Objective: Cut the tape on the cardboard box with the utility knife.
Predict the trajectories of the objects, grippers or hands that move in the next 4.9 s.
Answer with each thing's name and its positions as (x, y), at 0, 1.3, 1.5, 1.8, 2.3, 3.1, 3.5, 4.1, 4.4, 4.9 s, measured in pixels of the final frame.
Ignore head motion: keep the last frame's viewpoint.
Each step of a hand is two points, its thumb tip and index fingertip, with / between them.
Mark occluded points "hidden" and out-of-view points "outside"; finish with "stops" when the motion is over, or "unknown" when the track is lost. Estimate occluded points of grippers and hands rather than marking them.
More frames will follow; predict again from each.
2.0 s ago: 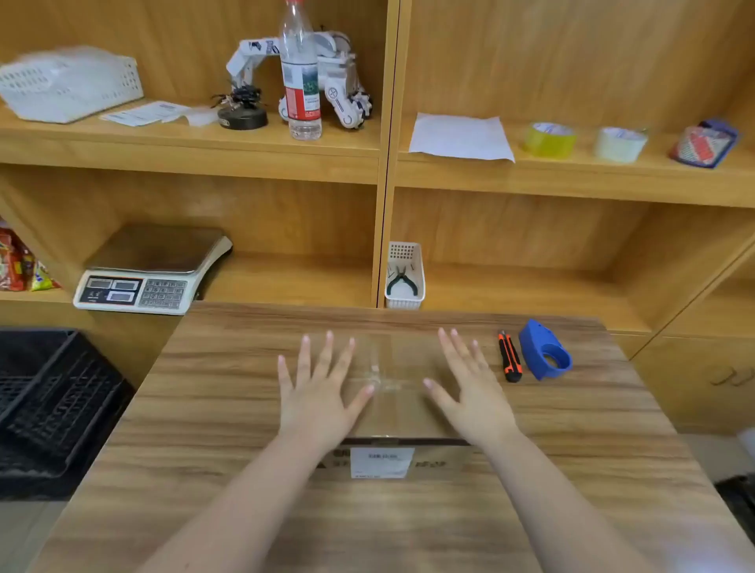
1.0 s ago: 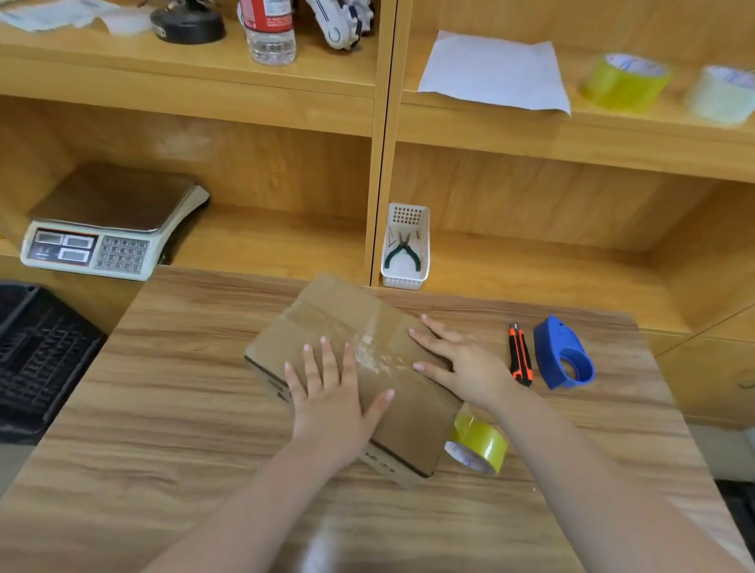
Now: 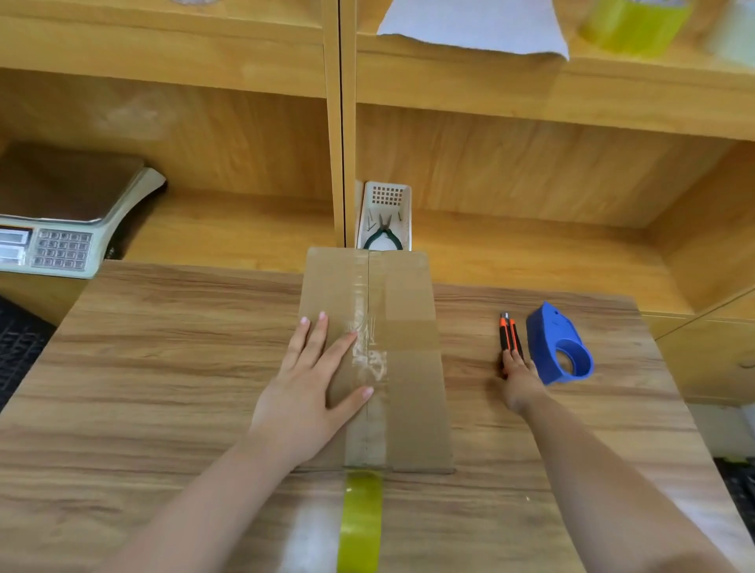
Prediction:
yellow tape roll: (361, 526) (361, 526) (365, 526) (369, 558) outside outside outside outside outside outside
orange and black utility knife: (510, 343) (538, 448) (497, 501) (469, 555) outside outside outside outside outside outside
left hand: (373, 385)/(358, 324) (324, 522)/(330, 525) (373, 511)/(368, 529) (367, 537)/(367, 561) (368, 554)/outside (372, 562)/outside (371, 564)/outside (371, 559)/outside (370, 558)/outside (367, 569)/outside
right hand: (503, 380)/(507, 349) (524, 488)/(503, 441) (506, 556)/(482, 494) (499, 565)/(472, 542) outside/(479, 544) (435, 554)/(481, 539) (438, 554)/(483, 535) (448, 549)/(494, 533) (441, 551)/(490, 538) (449, 561)/(497, 546)

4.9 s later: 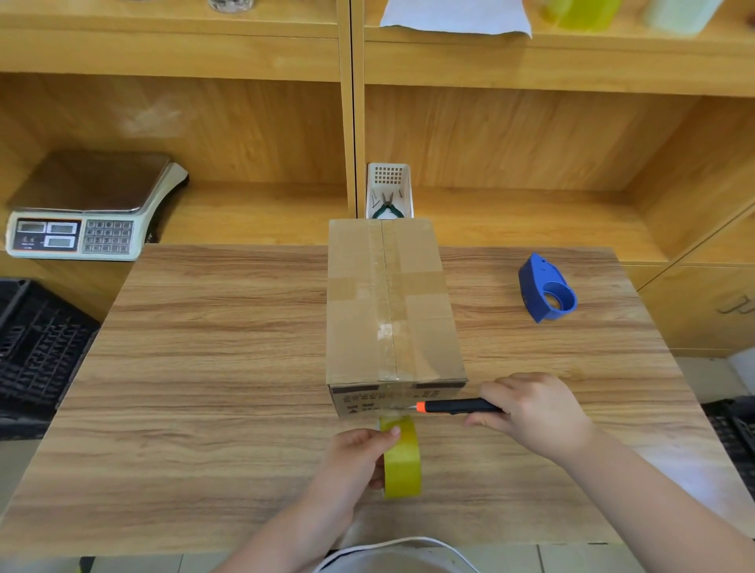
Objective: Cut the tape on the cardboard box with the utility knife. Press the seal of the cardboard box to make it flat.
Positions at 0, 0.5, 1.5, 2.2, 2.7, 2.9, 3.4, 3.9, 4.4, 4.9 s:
yellow tape roll: (401, 457) (398, 458) (388, 460) (365, 455) stops
orange and black utility knife: (466, 405) (467, 412) (560, 386) (487, 413) (487, 459) stops
left hand: (401, 433)/(393, 446) (399, 434)/(395, 449) (393, 457)/(376, 468) (375, 480)/(371, 467) (298, 355)/(300, 336) (383, 365)/(384, 322) (386, 360)/(377, 315) (387, 375)/(383, 309) (384, 374)/(376, 316) (392, 371)/(381, 307)
right hand: (462, 411)/(497, 404) (467, 420)/(502, 412) (557, 393)/(557, 406) (494, 413)/(502, 438) (479, 341)/(478, 326) (396, 388)/(395, 331) (391, 362)/(395, 323) (398, 375)/(396, 322) stops

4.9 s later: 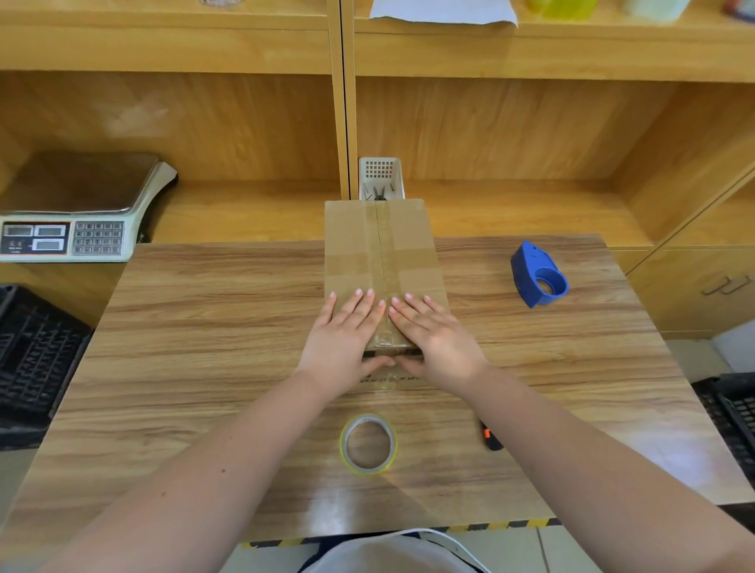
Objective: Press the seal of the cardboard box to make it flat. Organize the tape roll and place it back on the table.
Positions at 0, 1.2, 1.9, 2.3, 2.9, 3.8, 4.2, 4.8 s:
yellow tape roll: (368, 444) (368, 444) (368, 444) (373, 445) (404, 418) (383, 193) (378, 94) (402, 56)
left hand: (394, 357)/(380, 295) (376, 354)/(381, 298) (363, 424)/(376, 406) (381, 482)/(364, 472) (419, 438)/(406, 436) (389, 222)/(391, 215) (388, 121)/(387, 119) (398, 26)/(394, 48)
right hand: (398, 360)/(395, 312) (412, 355)/(392, 307) (433, 398)/(428, 379) (385, 476)/(393, 421) (416, 427)/(418, 397) (403, 165)/(405, 164) (419, 61)/(404, 55) outside

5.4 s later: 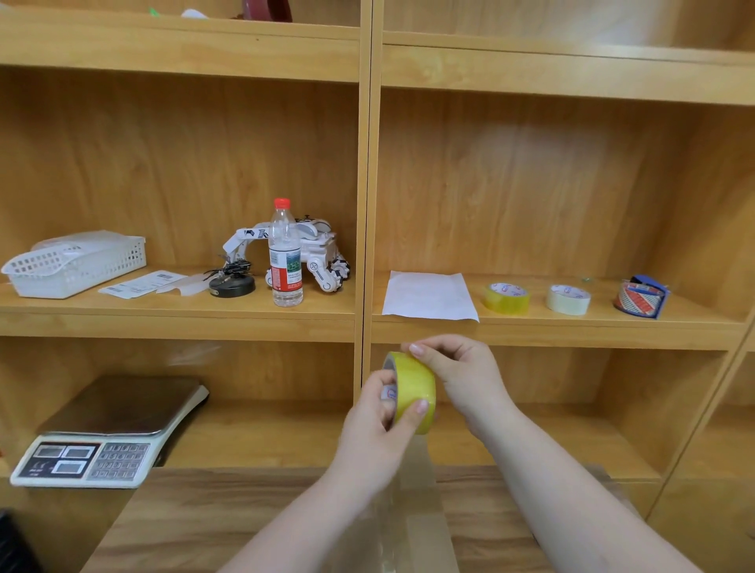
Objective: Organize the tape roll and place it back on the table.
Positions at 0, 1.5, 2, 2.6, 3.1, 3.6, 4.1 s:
yellow tape roll: (409, 391) (401, 425) (425, 414) (421, 401) (417, 394) (412, 387) (386, 387)
left hand: (428, 398)/(413, 385) (397, 335)/(373, 315) (417, 343)/(418, 328) (409, 340)/(416, 328) (407, 335)/(416, 335) (402, 327)/(407, 325) (386, 314)/(378, 291)
right hand: (412, 348)/(408, 350) (414, 351)/(417, 323) (435, 339)/(433, 314) (430, 342)/(427, 330) (427, 341)/(423, 340) (424, 330)/(423, 333) (401, 322)/(400, 326)

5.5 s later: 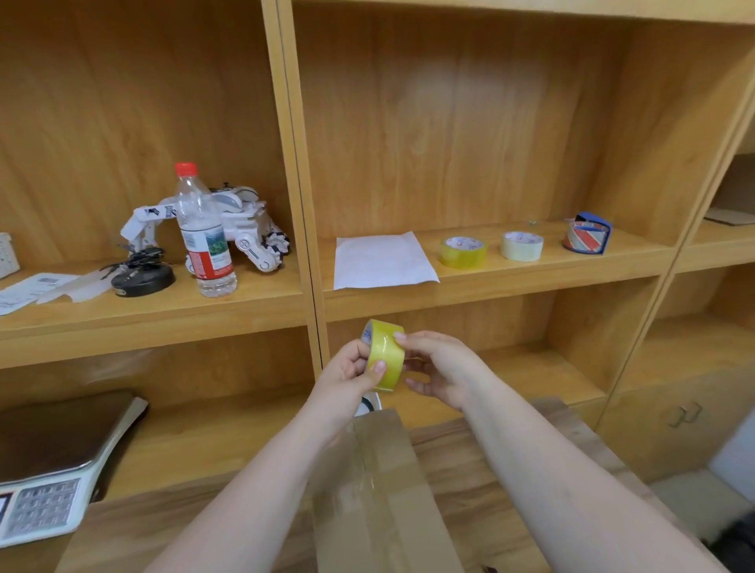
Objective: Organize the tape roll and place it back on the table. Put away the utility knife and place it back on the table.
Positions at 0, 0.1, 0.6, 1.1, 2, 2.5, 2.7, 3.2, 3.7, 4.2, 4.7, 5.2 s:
yellow tape roll: (382, 354) (403, 364) (521, 407) (571, 421) (567, 451) stops
orange and black utility knife: hidden outside outside outside outside outside outside (557, 481) (496, 376) (469, 369) (496, 398) (512, 445)
left hand: (388, 366)/(387, 367) (406, 374)/(405, 374) (530, 410)/(525, 408) (544, 444)/(539, 419) (496, 567)/(489, 543) outside outside (534, 453)/(538, 444) (480, 338)/(497, 341) (448, 328)/(463, 332) (472, 375)/(475, 375) (503, 460)/(506, 458)
right hand: (396, 341)/(403, 347) (418, 348)/(423, 356) (533, 405)/(514, 386) (592, 444)/(582, 431) (569, 515)/(556, 494) outside outside (543, 453)/(539, 483) (483, 352)/(468, 382) (453, 374)/(439, 365) (489, 447)/(481, 429) (512, 477)/(509, 477)

